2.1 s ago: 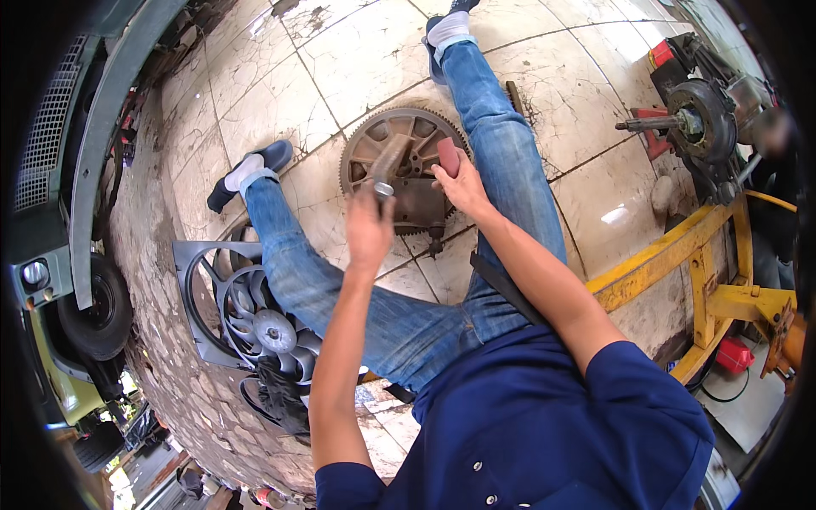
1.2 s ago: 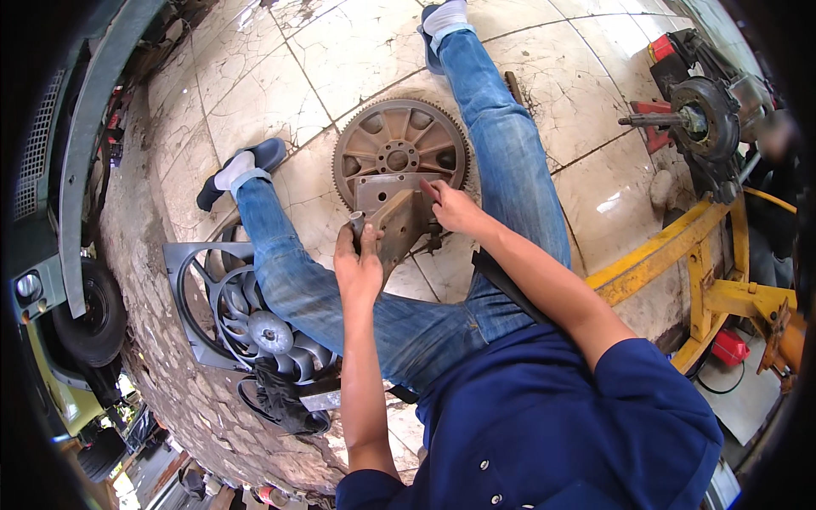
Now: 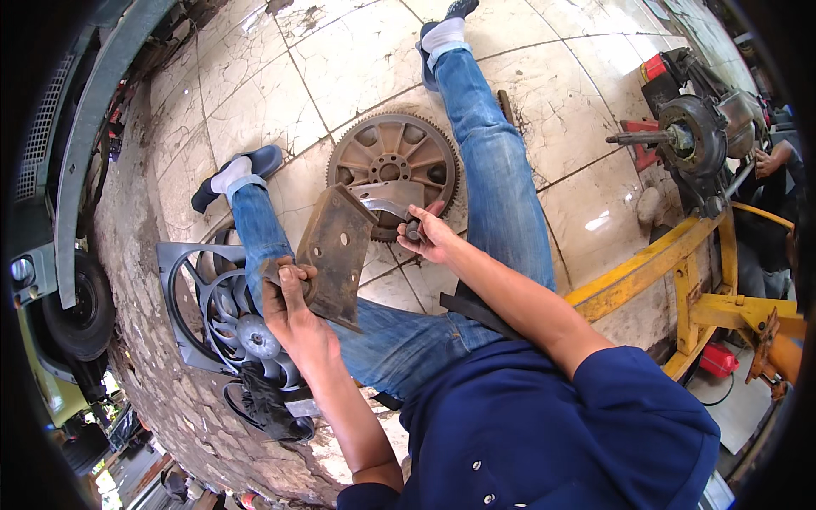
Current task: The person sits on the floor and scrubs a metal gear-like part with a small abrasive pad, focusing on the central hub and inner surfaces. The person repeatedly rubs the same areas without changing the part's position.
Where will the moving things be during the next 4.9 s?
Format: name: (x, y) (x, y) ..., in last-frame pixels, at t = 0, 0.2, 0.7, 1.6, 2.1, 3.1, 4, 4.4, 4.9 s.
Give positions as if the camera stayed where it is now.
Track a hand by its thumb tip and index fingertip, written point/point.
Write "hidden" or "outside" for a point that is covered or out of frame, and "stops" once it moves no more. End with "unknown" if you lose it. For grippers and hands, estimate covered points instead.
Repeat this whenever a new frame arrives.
rusty brown metal bracket with pin: (330, 255) (325, 260) (304, 272) (295, 255) (308, 259) (384, 222) (416, 189) (415, 181) (408, 174)
gray metal bracket with holes: (391, 204) (384, 202) (352, 179) (391, 170) (371, 188) stops
red sandpaper piece: (433, 209) (440, 209) (400, 158) (414, 203) (385, 231) (430, 215) (460, 172) (437, 163) (407, 172)
left hand: (283, 270)/(291, 259) (271, 278)/(279, 267) (255, 289)/(263, 279) (256, 263)/(264, 255) (275, 262)/(282, 254) (369, 212)/(373, 213) (439, 205)/(407, 170) (425, 195)/(390, 159) (428, 189)/(404, 159)
right hand: (411, 207)/(409, 217) (416, 201)/(412, 214) (373, 140)/(366, 158) (391, 191)/(384, 200) (372, 235)/(370, 242) (417, 226)/(421, 199) (443, 178)/(454, 165) (419, 166)/(416, 145) (425, 187)/(404, 166)

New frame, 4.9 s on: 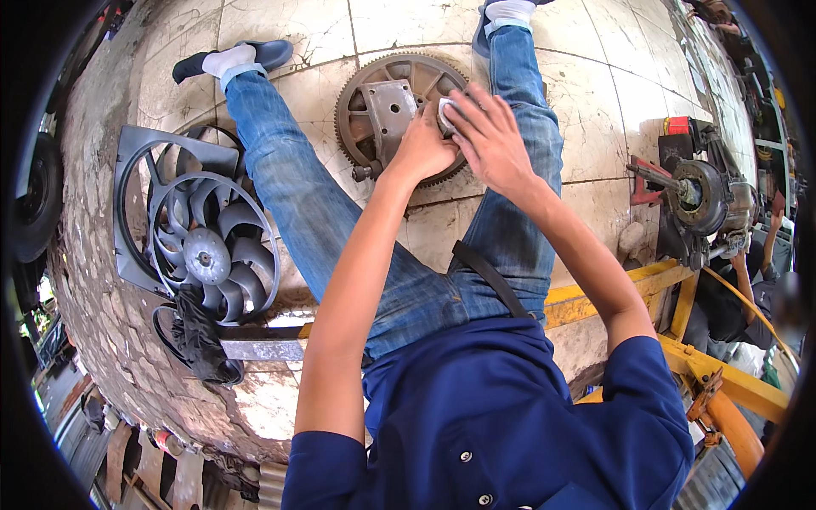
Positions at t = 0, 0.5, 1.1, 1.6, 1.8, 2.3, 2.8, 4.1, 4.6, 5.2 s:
rusty brown metal bracket with pin: (437, 117) (445, 123) (448, 131) (450, 135) (451, 132) (465, 134) (457, 140) (462, 145) (456, 141) (454, 147)
red sandpaper piece: (447, 112) (452, 103) (452, 105) (452, 106) (452, 107) (468, 111) (464, 105) (469, 109) (464, 100) (447, 125)
left hand: (455, 140)/(438, 101) (450, 140)/(437, 103) (462, 143)/(440, 106) (463, 152)/(438, 113) (463, 151)/(439, 111) (477, 152)/(453, 114) (469, 160)/(445, 117) stops
right hand: (459, 135)/(448, 105) (465, 120)/(454, 100) (458, 126)/(451, 107) (452, 132)/(443, 114) (462, 119)/(455, 101) (476, 119)/(478, 104) (467, 119)/(470, 106) (472, 115)/(485, 117) (465, 119)/(465, 105) (462, 132)/(455, 114)

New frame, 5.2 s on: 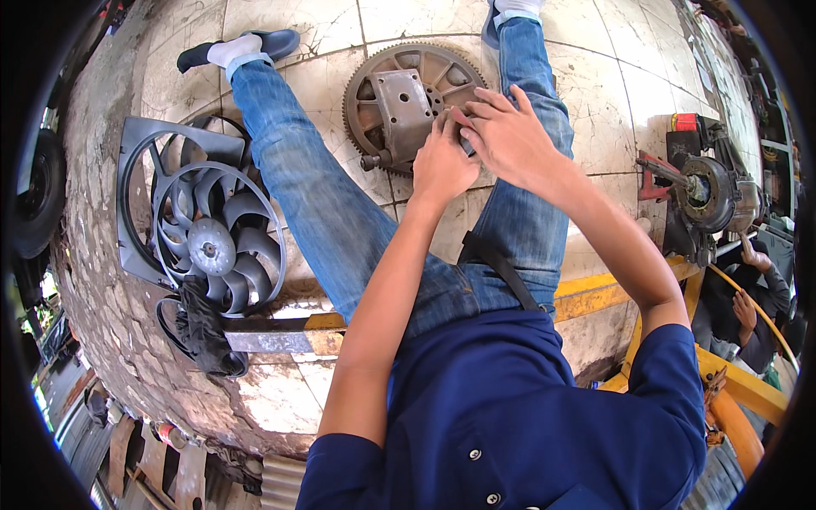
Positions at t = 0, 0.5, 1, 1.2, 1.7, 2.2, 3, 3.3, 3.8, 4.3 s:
rusty brown metal bracket with pin: (463, 138) (457, 131) (457, 131) (456, 128) (460, 128) (464, 117) (463, 129) (462, 134) (470, 147) (458, 147)
red sandpaper piece: (456, 115) (452, 107) (461, 99) (466, 91) (477, 88) (478, 86) (490, 82) (489, 86) (478, 95) (463, 94)
left hand: (479, 151)/(449, 110) (473, 145)/(445, 105) (472, 147)/(445, 107) (466, 146)/(442, 107) (469, 143)/(443, 105) (471, 134)/(447, 104) (471, 143)/(447, 107) (469, 147)/(447, 109) (475, 157)/(455, 117) (467, 164)/(444, 122)
right hand: (472, 122)/(465, 104) (472, 111)/(467, 95) (475, 116)/(468, 96) (473, 117)/(463, 95) (483, 112)/(476, 90) (483, 110)/(472, 87) (497, 94)/(496, 97) (498, 97)/(498, 105) (489, 96)/(487, 105) (475, 113)/(471, 114)

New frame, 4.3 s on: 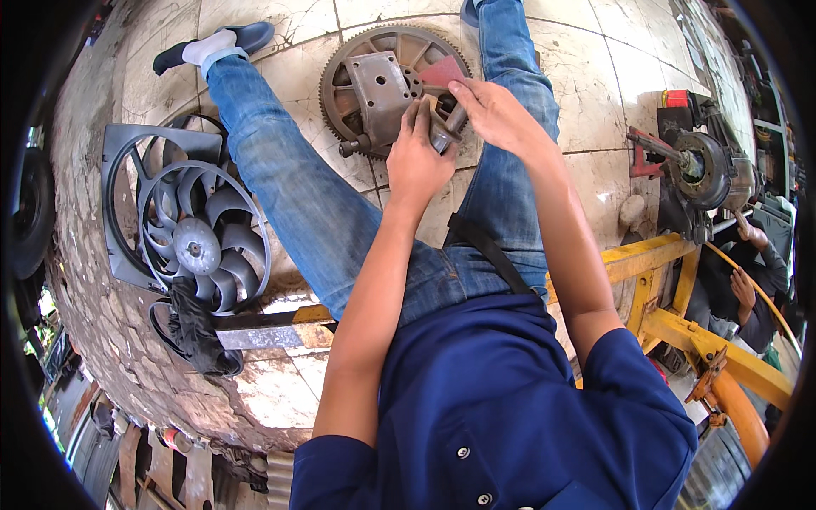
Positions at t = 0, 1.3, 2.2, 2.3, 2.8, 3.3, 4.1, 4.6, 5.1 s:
rusty brown metal bracket with pin: (441, 127) (389, 146) (398, 139) (393, 146) (391, 150) (387, 151) (390, 146) stops
red sandpaper piece: (442, 73) (380, 119) (413, 111) (393, 122) (378, 121) (369, 119) (390, 116) (385, 108) (385, 102)
left hand: (451, 145)/(426, 102) (396, 156)/(381, 126) (401, 158)/(390, 131) stops
right hand: (456, 90)/(452, 93) (409, 146)/(391, 116) (422, 133)/(405, 109) (414, 138)/(394, 114) (405, 140)/(385, 113) (395, 139)/(374, 113) (404, 135)/(385, 111) (398, 130)/(382, 105) (395, 125)/(376, 105)

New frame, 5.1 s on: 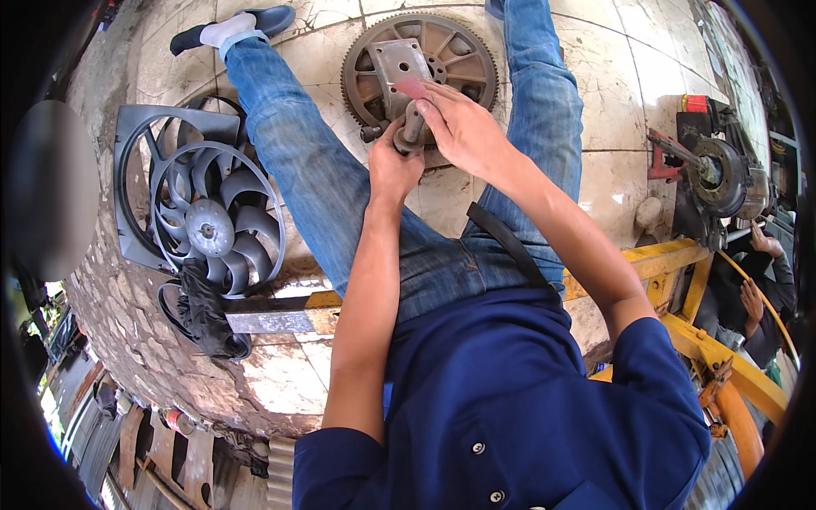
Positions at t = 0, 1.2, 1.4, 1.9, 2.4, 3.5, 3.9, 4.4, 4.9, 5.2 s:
red sandpaper piece: (411, 87) (404, 93) (404, 90) (393, 89) (417, 94) (419, 97) (415, 99) (407, 109) stops
right hand: (420, 111)/(401, 90) (418, 111)/(402, 88) (411, 108)/(404, 88) (400, 100)/(392, 86) (424, 111)/(412, 92) stops

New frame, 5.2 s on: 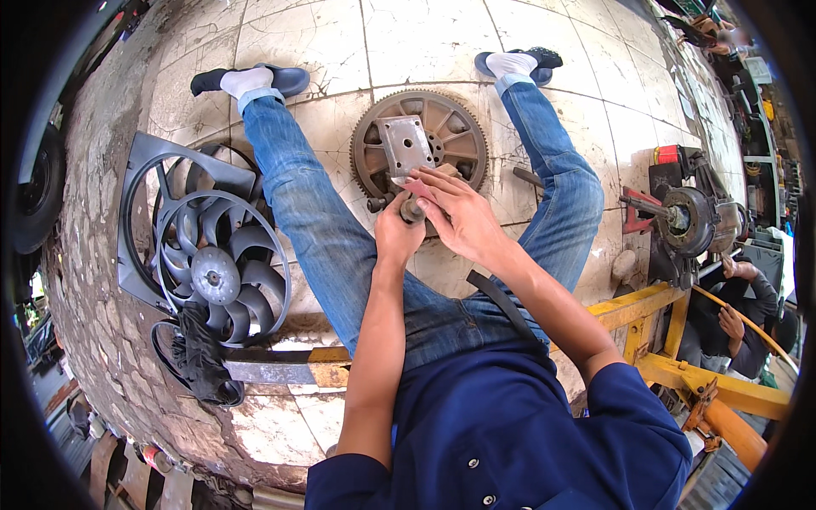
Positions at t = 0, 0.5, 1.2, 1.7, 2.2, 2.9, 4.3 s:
red sandpaper piece: (416, 187) (420, 183) (425, 173) (429, 172) (424, 173) (407, 175) (403, 172)
right hand: (427, 194)/(414, 176) (431, 197)/(418, 176) (428, 190)/(417, 171) (431, 188)/(420, 174) (429, 189)/(419, 172) (416, 189)/(407, 172) (411, 189)/(407, 169)

